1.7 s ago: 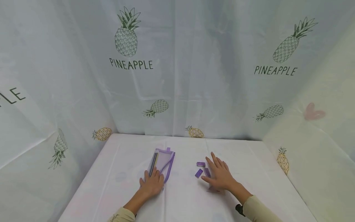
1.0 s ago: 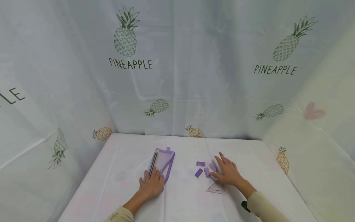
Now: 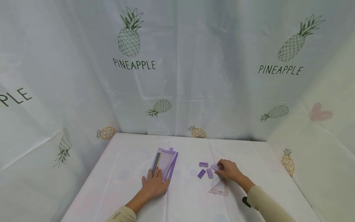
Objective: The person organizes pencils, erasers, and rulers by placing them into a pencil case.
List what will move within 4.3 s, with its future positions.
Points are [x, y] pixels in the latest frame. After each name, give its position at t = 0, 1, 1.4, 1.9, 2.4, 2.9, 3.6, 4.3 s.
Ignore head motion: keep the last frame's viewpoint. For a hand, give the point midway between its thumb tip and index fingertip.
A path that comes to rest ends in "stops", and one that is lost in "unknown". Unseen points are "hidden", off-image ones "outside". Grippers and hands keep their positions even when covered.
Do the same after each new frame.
light purple eraser: [215, 167] [216, 167] [216, 162] [197, 164] [178, 168] [170, 171] [166, 173] hidden
right hand: [218, 172] [220, 171] [220, 166] [199, 168] [179, 173] [171, 176] [165, 180] [170, 174]

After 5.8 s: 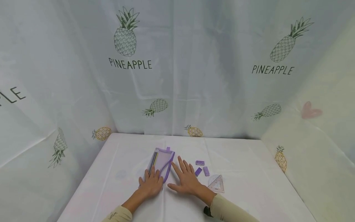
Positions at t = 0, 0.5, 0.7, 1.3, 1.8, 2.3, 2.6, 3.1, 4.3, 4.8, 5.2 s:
lavender eraser: [206, 171] [206, 171] [206, 171] [206, 171] [206, 171] [207, 172] [207, 172] [204, 171] [178, 168] [166, 169] [163, 171]
right hand: [171, 176] [176, 176] [182, 175] [201, 170] [206, 174] [208, 175] [208, 176] [204, 174] [178, 172] [164, 174] [162, 175]

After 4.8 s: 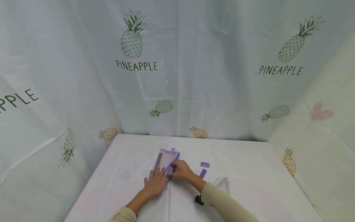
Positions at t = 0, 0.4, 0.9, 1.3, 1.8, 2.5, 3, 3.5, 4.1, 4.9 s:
right hand: [169, 175] [167, 175] [167, 175] [174, 170] [174, 177] [176, 180] [179, 180] [185, 179] [197, 174] [203, 178]

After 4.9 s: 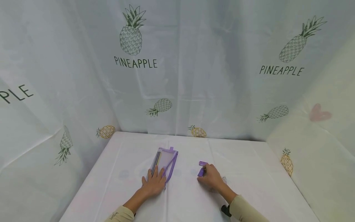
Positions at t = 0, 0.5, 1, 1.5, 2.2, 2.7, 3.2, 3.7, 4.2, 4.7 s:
dark purple eraser: [201, 173] [195, 173] [189, 169] [179, 167] [168, 170] [164, 170] stops
right hand: [202, 178] [195, 178] [188, 174] [178, 171] [168, 174] [168, 175] [173, 173] [174, 174] [176, 176] [187, 171]

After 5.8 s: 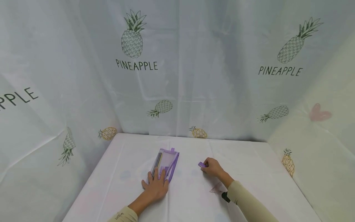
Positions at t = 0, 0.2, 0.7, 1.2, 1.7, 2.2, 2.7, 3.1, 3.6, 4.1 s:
purple eraser with label: [202, 165] [201, 165] [195, 164] [186, 163] [176, 161] [169, 161] stops
right hand: [204, 169] [204, 169] [197, 168] [188, 167] [177, 166] [173, 167] [173, 168] [176, 171] [177, 175] [184, 176]

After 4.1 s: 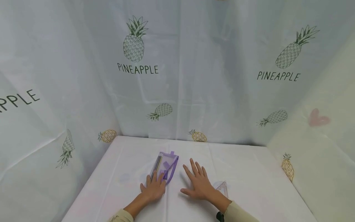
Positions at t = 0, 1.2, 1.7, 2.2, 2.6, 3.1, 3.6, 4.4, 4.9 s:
clear triangle ruler: [223, 188] [217, 191] [220, 189] [214, 189] [193, 179] [176, 172] [167, 171] stops
right hand: [183, 180] [220, 194] [223, 197] [217, 190] [196, 175] [180, 173] [168, 175] [176, 175] [177, 180]

